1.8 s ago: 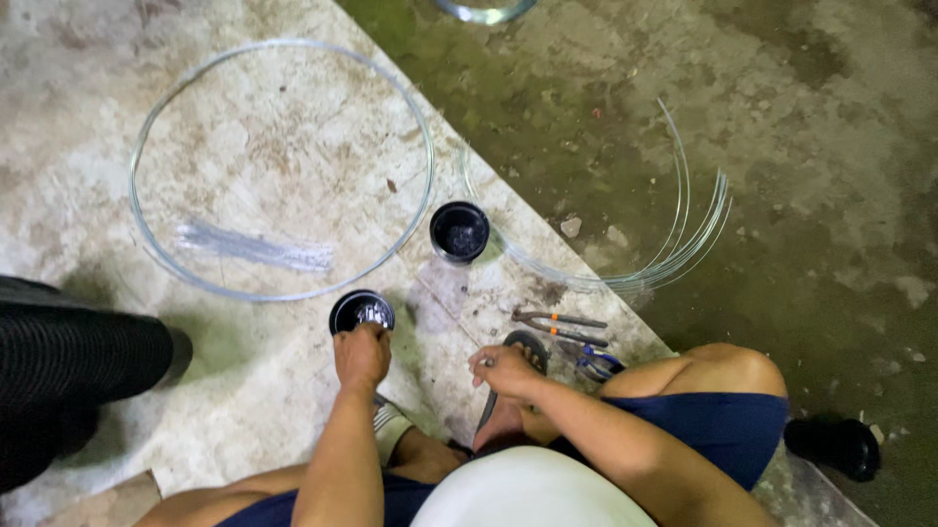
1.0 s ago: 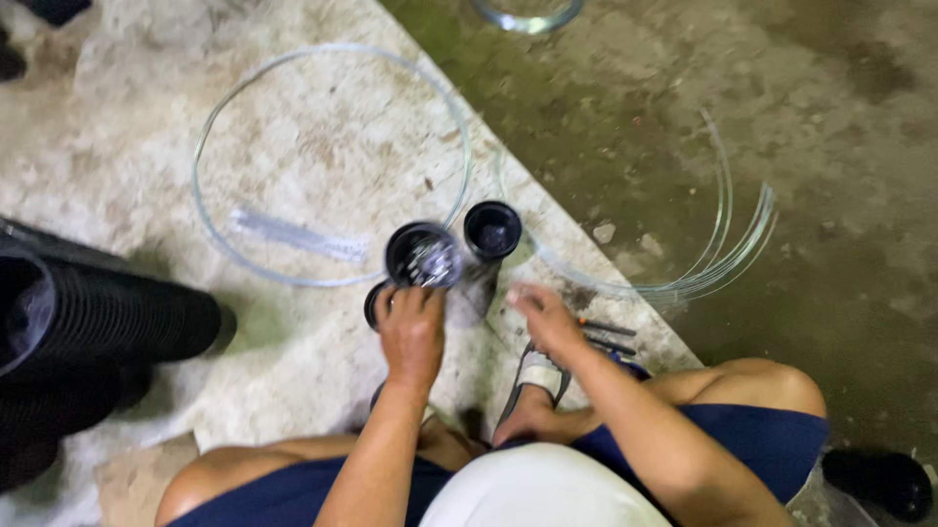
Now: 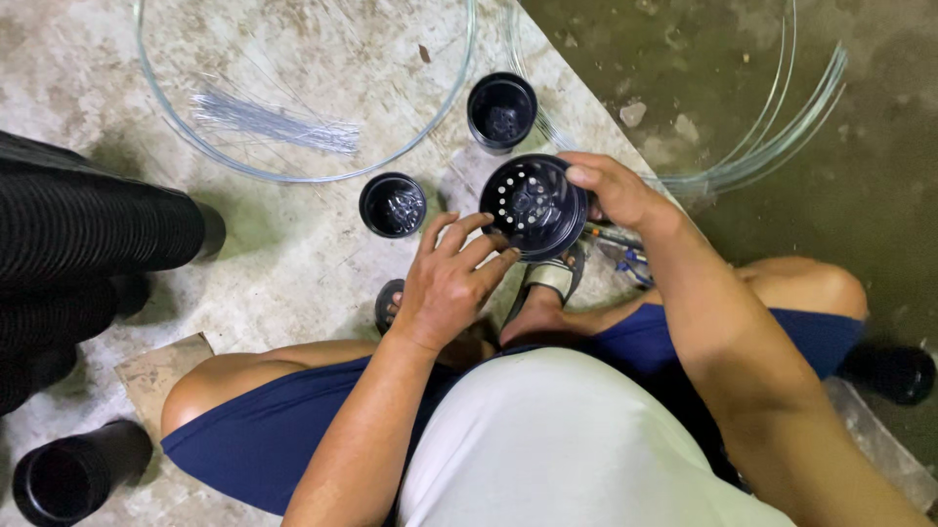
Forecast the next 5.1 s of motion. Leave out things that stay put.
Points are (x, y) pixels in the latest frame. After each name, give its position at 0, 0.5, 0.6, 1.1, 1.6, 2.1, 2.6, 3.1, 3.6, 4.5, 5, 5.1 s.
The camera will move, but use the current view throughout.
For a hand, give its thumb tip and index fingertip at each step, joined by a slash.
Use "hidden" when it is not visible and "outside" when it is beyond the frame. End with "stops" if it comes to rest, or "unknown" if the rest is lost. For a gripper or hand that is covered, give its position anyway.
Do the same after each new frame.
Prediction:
black plastic flower pot: (532, 205) (524, 212) (523, 211) (520, 216) (517, 217) (481, 215) (471, 213) (463, 213) (459, 221) (475, 217) (513, 220) (523, 210)
thin metal hand tool: hidden hidden hidden hidden hidden (543, 211) (505, 238) (507, 239) (502, 249) hidden hidden hidden
left hand: (498, 270)/(512, 252) (503, 271)/(517, 255) (503, 270)/(516, 255) (510, 280)/(519, 264) (511, 278)/(517, 264) (470, 229)/(466, 223) (472, 231)/(470, 229) (474, 237)/(471, 234) (480, 249)/(472, 251) (475, 238)/(470, 229) (477, 241)/(474, 218) (487, 260)/(483, 234)
right hand: (574, 173)/(543, 175) (560, 175)/(529, 173) (559, 175)/(531, 174) (552, 180)/(523, 176) (549, 180)/(519, 178) (537, 222)/(524, 203) (492, 242)/(492, 224) (491, 243)/(488, 225) (492, 254)/(501, 237) (554, 214)/(549, 205) (544, 240)/(540, 209) (572, 215)/(544, 222)

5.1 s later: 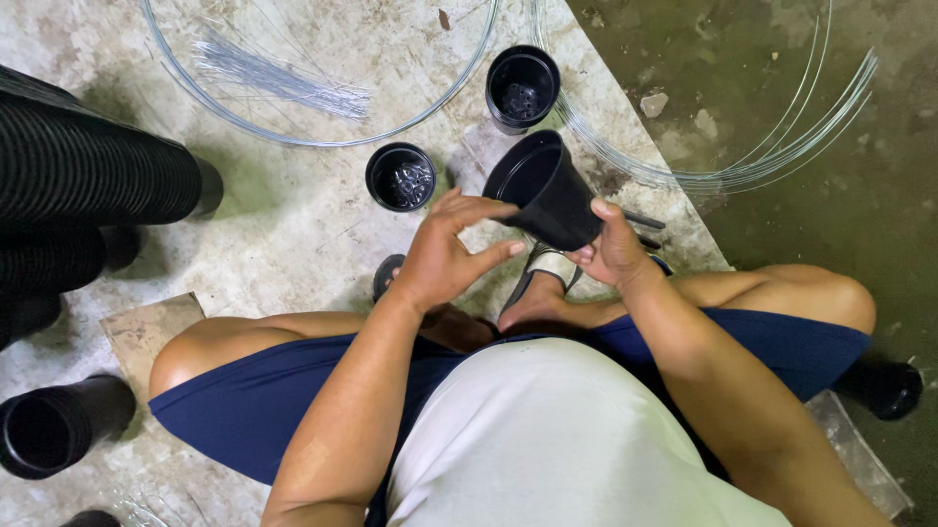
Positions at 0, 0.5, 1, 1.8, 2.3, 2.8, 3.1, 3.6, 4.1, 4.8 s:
black plastic flower pot: (544, 192) (511, 185) (513, 187) (507, 189) (505, 191) (491, 201) (489, 202) (486, 201) (469, 202) (492, 221)
thin metal hand tool: hidden (580, 192) (580, 188) (571, 188) (571, 190) (528, 226) (526, 227) (525, 228) (515, 237) hidden
left hand: (508, 241)/(506, 213) (505, 241)/(518, 230) (495, 243)/(498, 225) (499, 247)/(503, 236) (498, 247)/(502, 238) (489, 218)/(489, 212) (490, 220)/(491, 216) (491, 221)/(489, 215) (490, 235)/(494, 222) (485, 226)/(492, 211)
right hand: (595, 201)/(563, 206) (552, 192)/(555, 180) (553, 188)/(559, 172) (546, 190)/(549, 172) (544, 190)/(545, 174) (515, 229)/(513, 211) (508, 230)/(507, 212) (507, 230)/(507, 213) (505, 238)/(514, 227) (572, 216)/(561, 215)

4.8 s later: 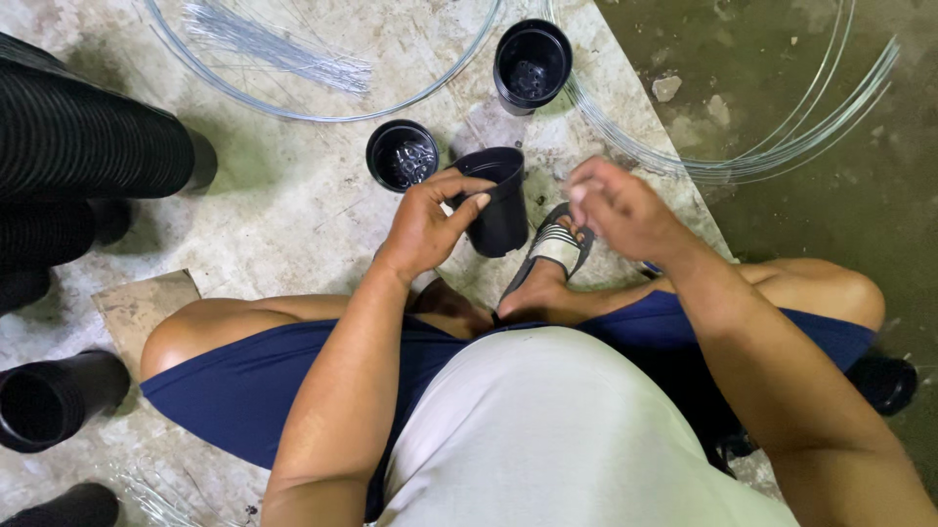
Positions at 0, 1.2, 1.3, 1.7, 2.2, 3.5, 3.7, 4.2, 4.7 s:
black plastic flower pot: (492, 199) (529, 51) stops
black plastic flower pot: (402, 155) (402, 155) (402, 155) (405, 152) (395, 140) (484, 171) (498, 166) (480, 191) (469, 221)
thin metal hand tool: hidden (573, 201) (555, 211) (535, 226) (541, 210) (568, 188) (569, 193) (553, 189) (548, 209)
left hand: (486, 204)/(494, 189) (428, 182)/(427, 178) (432, 187)/(430, 181) (431, 181)/(431, 187) (420, 162)/(418, 161) (434, 147)/(445, 147) (465, 154)/(468, 151) (469, 162)/(474, 152) (476, 187)/(488, 172)
right hand: (577, 196)/(566, 194) (555, 202)/(549, 195) (538, 214)/(534, 204) (517, 233)/(516, 223) (523, 216)/(520, 205) (531, 194)/(530, 163) (544, 200)/(545, 173) (550, 190)/(540, 168) (543, 206)/(533, 193)

